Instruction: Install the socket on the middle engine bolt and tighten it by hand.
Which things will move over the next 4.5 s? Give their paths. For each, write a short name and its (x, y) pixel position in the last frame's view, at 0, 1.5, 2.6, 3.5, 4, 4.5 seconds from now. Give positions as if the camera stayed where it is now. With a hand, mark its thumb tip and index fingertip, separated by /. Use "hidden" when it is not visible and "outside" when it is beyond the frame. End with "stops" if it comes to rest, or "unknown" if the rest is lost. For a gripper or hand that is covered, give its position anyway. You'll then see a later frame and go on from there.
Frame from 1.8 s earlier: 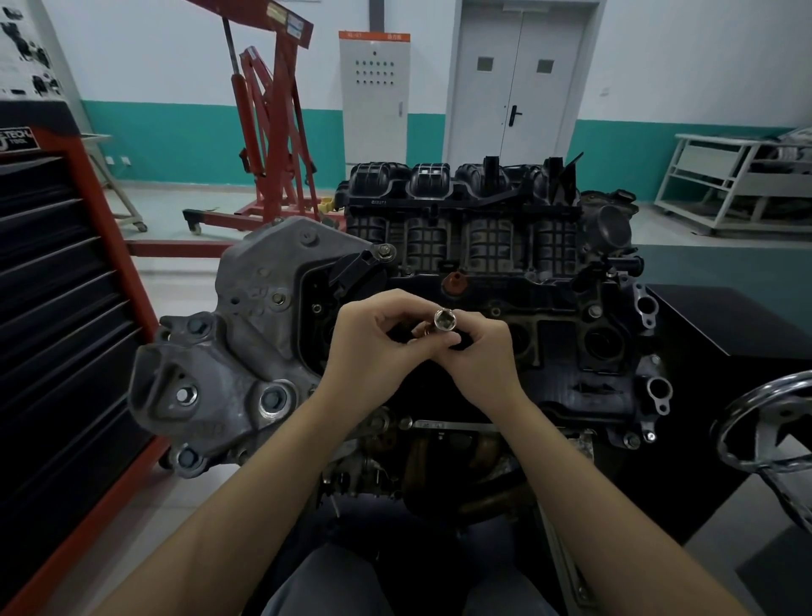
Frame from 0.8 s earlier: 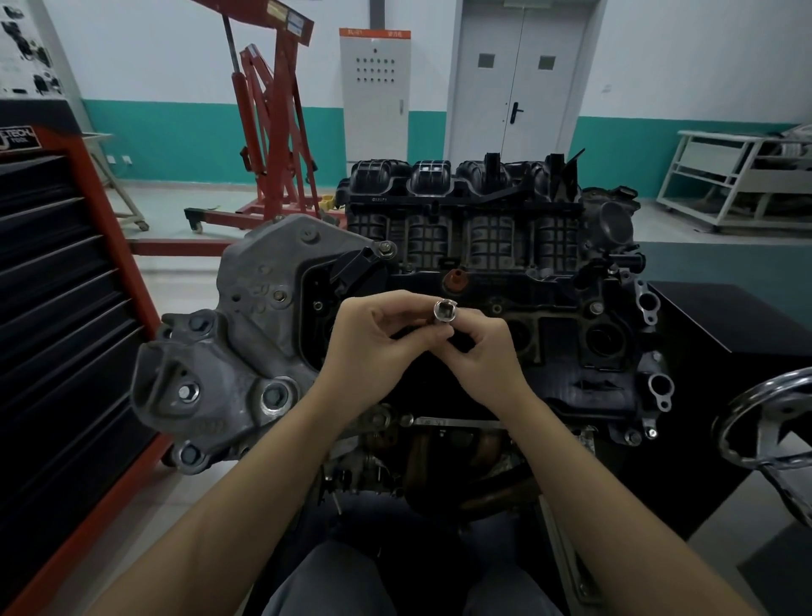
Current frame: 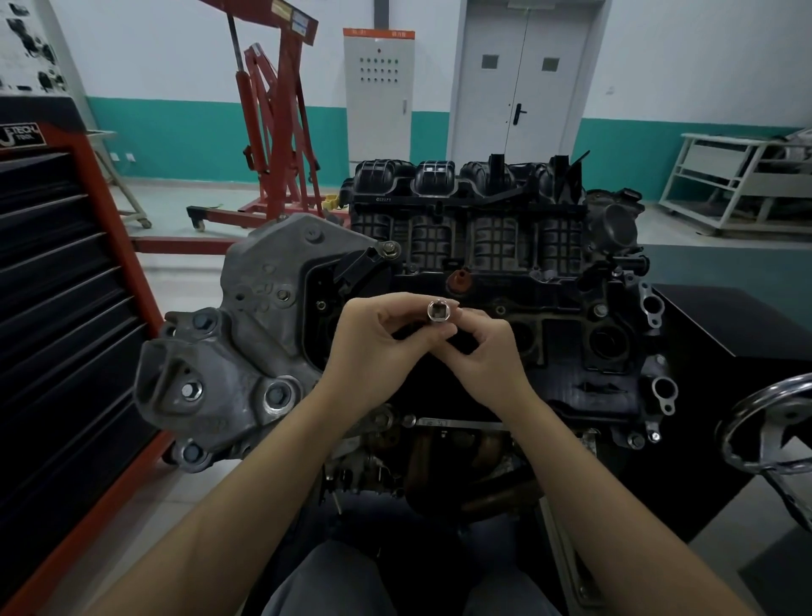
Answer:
chrome socket with extension bar: (438, 312) (452, 317) (450, 313) (448, 317) (456, 320) (448, 322)
left hand: (449, 329)/(458, 302) (461, 337)/(455, 314) (452, 333)/(464, 301) (456, 339)/(461, 308) (466, 338)/(460, 314) (465, 337)/(461, 315)

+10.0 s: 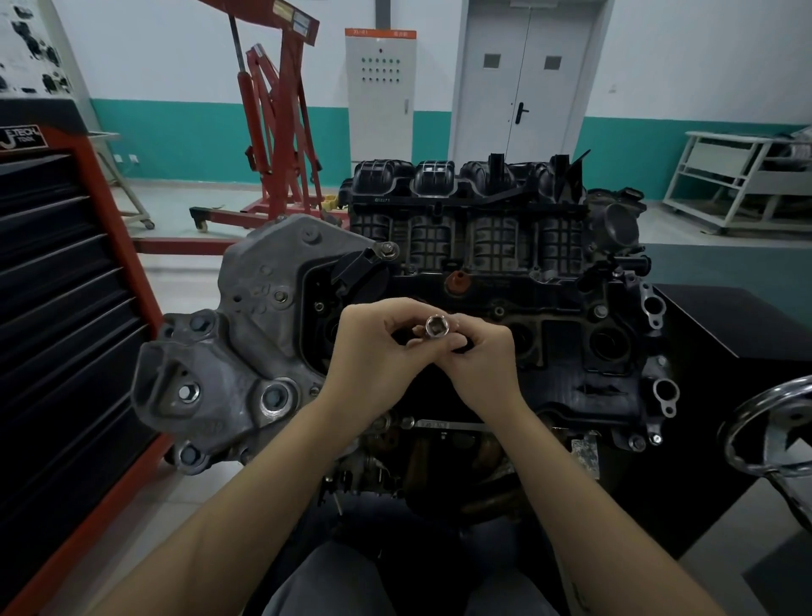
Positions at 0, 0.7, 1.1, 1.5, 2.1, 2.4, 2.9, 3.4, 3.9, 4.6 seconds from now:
left hand: (458, 341)/(458, 322) (452, 339)/(470, 308) (445, 333)/(458, 297) (444, 327)/(461, 295) (453, 340)/(460, 310) (444, 335)/(464, 299) (446, 336)/(457, 306) (450, 337)/(456, 311) (444, 329)/(451, 308) (449, 337)/(455, 308)

